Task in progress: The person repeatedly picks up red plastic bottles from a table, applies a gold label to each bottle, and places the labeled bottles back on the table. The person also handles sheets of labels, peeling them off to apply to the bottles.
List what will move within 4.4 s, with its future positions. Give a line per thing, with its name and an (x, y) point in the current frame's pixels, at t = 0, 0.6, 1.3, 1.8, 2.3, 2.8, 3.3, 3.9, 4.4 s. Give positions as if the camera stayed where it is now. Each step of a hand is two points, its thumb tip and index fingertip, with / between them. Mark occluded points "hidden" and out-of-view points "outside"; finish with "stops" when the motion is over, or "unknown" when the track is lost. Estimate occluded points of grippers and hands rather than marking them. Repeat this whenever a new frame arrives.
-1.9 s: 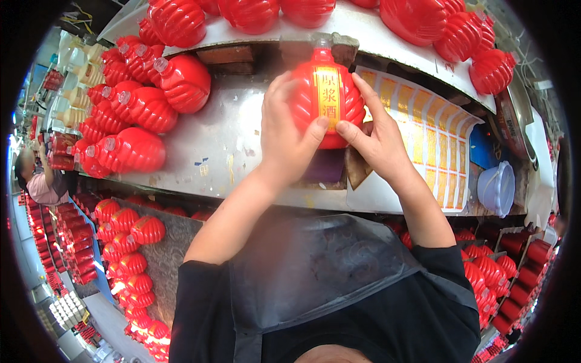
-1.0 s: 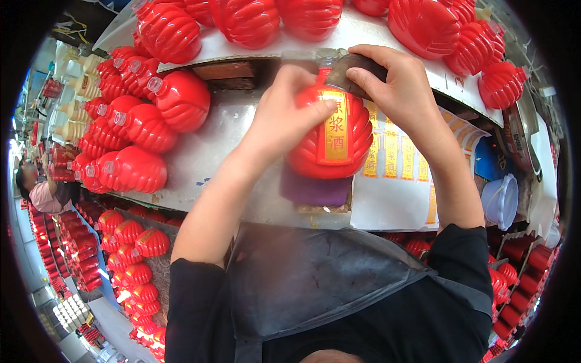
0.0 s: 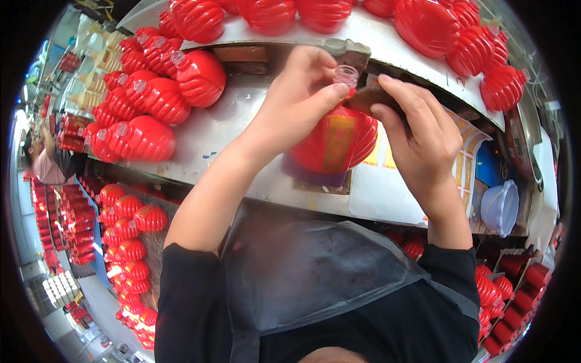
red ribbed plastic bottle: (334, 132) (325, 138) (152, 249) (150, 238) (148, 243) stops
red ribbed plastic bottle: (427, 25) (427, 25) (427, 25) (427, 25) (425, 22) (526, 89) (523, 122) (520, 118) (548, 127)
flat brown scraper: (369, 101) (377, 129) (358, 68) (435, 78) (447, 29) (501, 95) (523, 140) (539, 157) (554, 177)
left hand: (340, 86)/(333, 64) (332, 115)/(319, 108) (135, 249)/(139, 254) (134, 240)/(134, 244) (126, 204)/(127, 202) (225, 142)/(226, 134) (276, 140)/(279, 133) (285, 147)/(288, 139) (328, 135)/(338, 110)
right hand: (379, 107)/(385, 81) (386, 119)/(388, 104) (360, 64)/(349, 45) (423, 29)/(418, 41) outside unknown

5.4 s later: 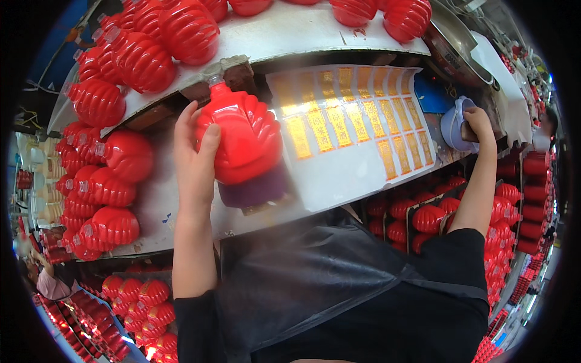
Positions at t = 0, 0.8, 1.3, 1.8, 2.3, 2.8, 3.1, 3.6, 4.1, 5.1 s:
flat brown scraper: (468, 132) (426, 175) (377, 214) (392, 211) (384, 153) (353, 151) (332, 150) (292, 149) (312, 160) (307, 170)
gold label with red characters: (339, 126) (341, 154) (351, 175) (353, 181) (334, 137) (241, 123) (245, 132) (246, 131) (246, 128) (244, 126)
gold label with red characters: (327, 84) (336, 119) (338, 146) (340, 136) (314, 132) hidden hidden hidden hidden hidden
left hand: (216, 124)/(197, 104) (217, 138)/(197, 117) (301, 173)/(314, 155) (332, 163)/(339, 148) (228, 152)/(213, 129) (222, 115)/(208, 97) (232, 112)/(213, 100) (255, 151)/(203, 114) (217, 138)/(205, 115) (240, 139)/(223, 100)
right hand: (465, 109)/(464, 111) (354, 188)/(346, 171) (363, 189)/(360, 182) (372, 184)/(367, 186) (343, 116)/(342, 126) (269, 147)/(248, 140) (285, 170)/(264, 159) (251, 128)/(233, 104) (263, 119)/(255, 90) (256, 135)/(250, 88)

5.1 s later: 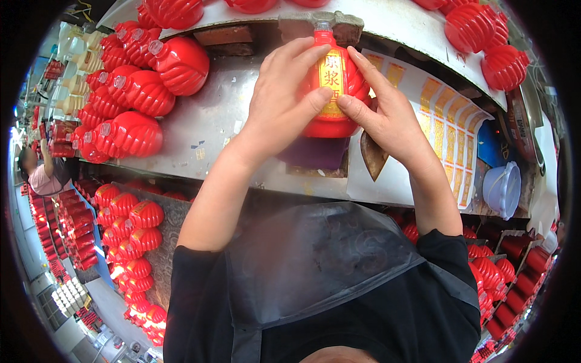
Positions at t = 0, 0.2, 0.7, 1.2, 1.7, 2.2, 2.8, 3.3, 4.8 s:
flat brown scraper: (373, 154) (373, 154) (373, 154) (375, 155) (375, 155) (381, 132) (381, 132) (335, 61) (374, 164)
gold label with red characters: (331, 83) (331, 84) (330, 84) (330, 83) (330, 84) (330, 87) (332, 90) (332, 97) (330, 84)
left hand: (326, 93)/(325, 48) (328, 93)/(321, 45) (318, 87)/(307, 45) (330, 96)/(308, 47) (331, 98)/(307, 48) (336, 95)/(312, 40) (334, 100)/(323, 51) (335, 99)/(316, 45) (328, 108)/(301, 62)
right hand: (341, 97)/(350, 51) (340, 100)/(351, 53) (340, 101)/(351, 52) (342, 99)/(351, 51) (341, 103)/(352, 52) (353, 79)/(341, 46) (348, 92)/(337, 57) (350, 49)/(339, 26) (347, 112)/(365, 74)

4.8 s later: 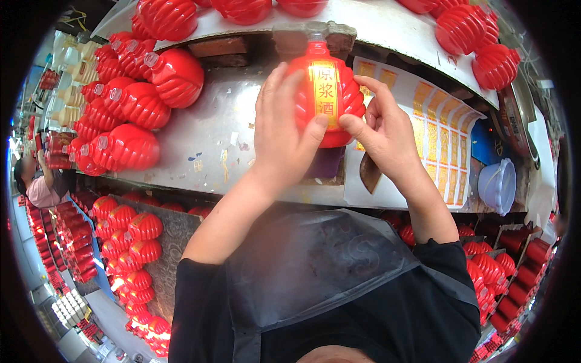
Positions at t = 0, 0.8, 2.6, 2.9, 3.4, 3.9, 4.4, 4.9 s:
red ribbed plastic bottle: (323, 97) (322, 98) (329, 110) (328, 114) (331, 122) (331, 118) (322, 105) (317, 125)
flat brown scraper: (369, 171) (376, 103) (359, 74) (361, 67) (338, 82) (350, 76) (350, 91) (349, 105)
gold label with red characters: (324, 93) (325, 94) (333, 118) (331, 124) (334, 135) (331, 129) (328, 103) (337, 135)
left hand: (324, 118)/(295, 73) (336, 127)/(295, 70) (309, 61)/(306, 47) (306, 73)/(304, 48) (336, 111)/(315, 58) (312, 66)/(310, 47) (302, 57)/(295, 43) (328, 63)/(321, 49)
right hand: (342, 121)/(358, 82) (389, 70)/(366, 71) (361, 74)/(362, 53) (363, 71)/(364, 46) (353, 81)/(346, 56) (356, 77)/(357, 52) (331, 146)/(320, 134) (361, 95)/(364, 71)

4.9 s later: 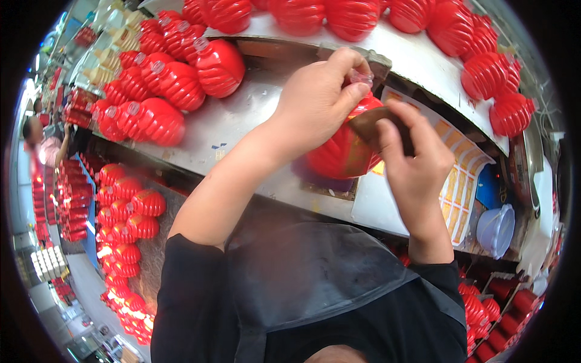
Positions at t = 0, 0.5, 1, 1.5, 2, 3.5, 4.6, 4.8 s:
red ribbed plastic bottle: (345, 138) (357, 156) (160, 254) (148, 247) (141, 250) stops
red ribbed plastic bottle: (219, 68) (219, 68) (219, 68) (219, 68) (219, 68) (523, 157) (527, 140) (428, 140)
red ribbed plastic bottle: (158, 122) (158, 122) (158, 122) (158, 122) (158, 122) (243, 92) (248, 89) (248, 89)
flat brown scraper: (376, 126) (418, 126) (355, 75) (364, 99) (279, 116) (523, 172) (546, 215) (482, 190)
left hand: (364, 86)/(360, 73) (376, 127)/(364, 121) (142, 243)/(142, 249) (135, 245)/(137, 251) (137, 169)/(128, 161) (229, 67)/(229, 56) (377, 144)/(409, 116) (393, 175)/(434, 142)
right hand: (387, 119)/(394, 99) (426, 109)/(427, 94) (361, 67)/(349, 50) (367, 85)/(351, 70) (238, 86)/(250, 82) (536, 168)/(534, 172) unknown

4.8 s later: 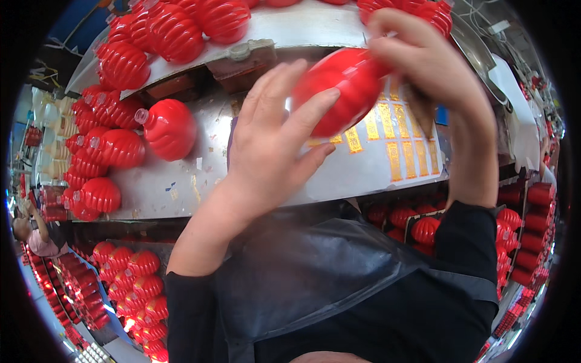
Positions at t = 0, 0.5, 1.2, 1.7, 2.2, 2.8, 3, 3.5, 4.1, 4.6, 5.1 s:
red ribbed plastic bottle: (339, 93) (253, 105) (259, 101) stops
flat brown scraper: (420, 111) (374, 187) (385, 194) (352, 174) (297, 145) (311, 116) (321, 148) (310, 150) (316, 145) (311, 150) (314, 139)
gold label with red characters: (352, 139) (350, 131) (358, 166) (250, 92) (253, 101) stops
left hand: (316, 143)/(330, 92) (225, 92)/(230, 67) (255, 104)/(226, 82) (243, 86)/(224, 69) (255, 104)/(225, 75) (250, 111)/(225, 82) (238, 109)/(226, 84) (253, 112)/(229, 84) (243, 108)/(230, 85) (258, 112)/(230, 85) (257, 110)/(224, 79)
right hand: (369, 46)/(374, 47) (359, 156)/(356, 146) (358, 165)/(361, 169) (279, 122)/(264, 112) (275, 120)/(264, 96) (275, 83)/(267, 61) (282, 110)/(280, 70) (272, 116)/(276, 64) (278, 103)/(277, 63) (271, 113)/(277, 68) (279, 96)/(281, 49)

